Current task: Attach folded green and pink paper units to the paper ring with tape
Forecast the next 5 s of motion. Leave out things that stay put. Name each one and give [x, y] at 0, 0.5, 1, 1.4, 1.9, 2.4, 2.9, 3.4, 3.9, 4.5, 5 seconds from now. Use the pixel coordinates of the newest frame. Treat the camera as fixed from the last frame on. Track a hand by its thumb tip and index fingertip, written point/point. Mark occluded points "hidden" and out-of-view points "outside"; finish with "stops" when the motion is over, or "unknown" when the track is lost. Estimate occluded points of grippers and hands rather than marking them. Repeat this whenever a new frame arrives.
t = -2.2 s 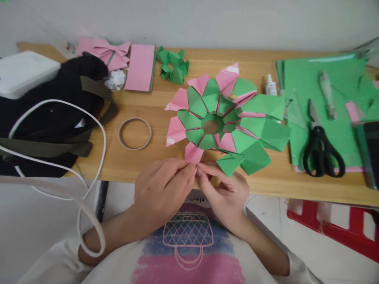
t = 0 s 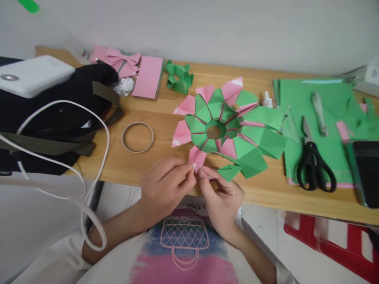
green and pink origami ring: [219, 130] [223, 127] [224, 129] [223, 132] [223, 128] [222, 129] [221, 129] [222, 128] [227, 127] [229, 126] [233, 124]
left hand: [190, 167]/[193, 170] [107, 82]/[115, 88] [108, 75]/[113, 79] [123, 74]/[117, 86] [197, 172]/[200, 172] [204, 163]/[208, 170] [203, 159]/[197, 164] [196, 147]/[199, 158] [211, 145]/[213, 160] [217, 148]/[213, 159] [223, 147]/[216, 155]
right hand: [200, 173]/[196, 169] [211, 169]/[210, 165] [214, 170]/[206, 175] [212, 171]/[206, 176] [242, 183]/[229, 169] [250, 154]/[220, 167] [227, 162]/[223, 158] [224, 162]/[229, 153] [234, 160]/[231, 155] [242, 158]/[239, 152] [248, 158]/[241, 157]

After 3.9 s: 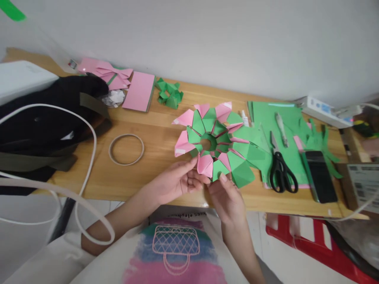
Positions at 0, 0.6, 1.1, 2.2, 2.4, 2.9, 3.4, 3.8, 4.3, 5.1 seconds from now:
green and pink origami ring: [213, 142] [215, 141] [219, 140] [220, 139] [221, 139] [218, 140] [219, 141] [222, 144] stops
left hand: [200, 158]/[203, 171] [206, 160]/[202, 170] [211, 160]/[205, 167] [212, 159]/[208, 165] [212, 161]/[210, 165] [210, 160]/[208, 167] [208, 165]/[208, 176] [211, 185]/[214, 189] [220, 180]/[228, 186] [212, 172]/[211, 187]
right hand: [220, 171]/[217, 166] [227, 169]/[224, 163] [231, 169]/[226, 168] [233, 168]/[230, 169] [234, 168]/[230, 170] [228, 170]/[228, 174] [230, 169]/[230, 171] [234, 171]/[234, 173] [232, 172]/[228, 173] [224, 176]/[222, 179]

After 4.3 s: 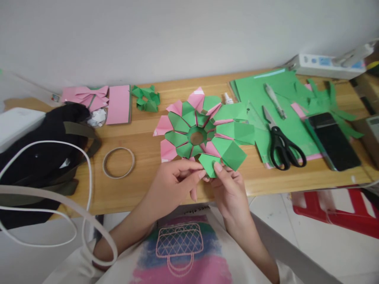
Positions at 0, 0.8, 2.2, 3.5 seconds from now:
left hand: [205, 173]/[212, 177] [197, 166]/[198, 182] [187, 163]/[194, 154] [189, 162]/[195, 155]
right hand: [214, 162]/[214, 163] [209, 168]/[209, 171] [204, 164]/[208, 179] [204, 164]/[209, 177]

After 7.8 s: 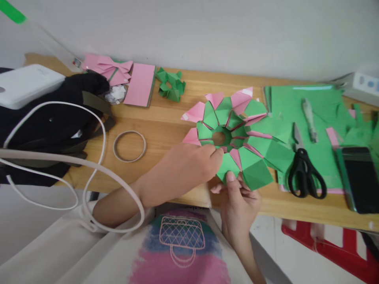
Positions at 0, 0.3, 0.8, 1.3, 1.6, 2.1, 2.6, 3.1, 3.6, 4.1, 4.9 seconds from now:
left hand: [211, 161]/[212, 163] [209, 160]/[209, 161] [208, 161]/[210, 162] [216, 164]/[214, 161] [219, 171]/[219, 170] [221, 172]/[219, 174] [218, 176]/[219, 179] [213, 186]/[212, 185] [225, 180]/[218, 182] [223, 172]/[216, 182] [224, 173]/[215, 177]
right hand: [227, 173]/[228, 186] [227, 174]/[228, 186] [227, 176]/[228, 185] [230, 175]/[230, 190] [233, 175]/[231, 186] [233, 175]/[231, 186] [234, 175]/[232, 184] [232, 175]/[231, 185] [232, 178]/[232, 185] [238, 179]/[239, 189] [228, 182]/[227, 189]

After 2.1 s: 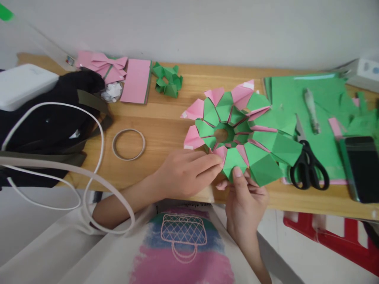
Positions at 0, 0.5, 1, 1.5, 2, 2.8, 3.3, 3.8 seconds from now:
green and pink origami ring: [229, 134] [229, 135] [230, 134] [229, 136] [230, 137] [230, 136] [205, 134] [195, 124]
left hand: [222, 167]/[219, 169] [219, 171]/[220, 173] [214, 180]/[213, 180] [226, 174]/[219, 177] [223, 166]/[217, 177] [225, 168]/[215, 172] [190, 154]/[189, 164] [183, 150]/[183, 150]
right hand: [234, 169]/[232, 180] [234, 169]/[233, 179] [233, 169]/[232, 179] [233, 172]/[233, 179] [239, 173]/[240, 183] [229, 177]/[228, 184] [207, 152]/[192, 157] [193, 150]/[195, 153]

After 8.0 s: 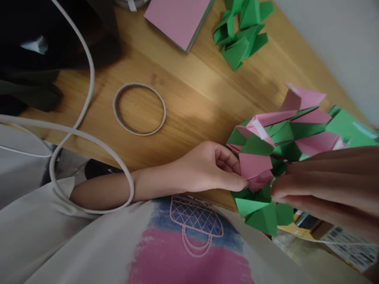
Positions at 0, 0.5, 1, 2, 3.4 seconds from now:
green and pink origami ring: [278, 154] [276, 154] [271, 156] [273, 159] [274, 162]
left hand: [247, 189]/[245, 184] [246, 191]/[241, 185] [246, 196]/[240, 187] [249, 189]/[233, 187] [246, 194]/[235, 190]

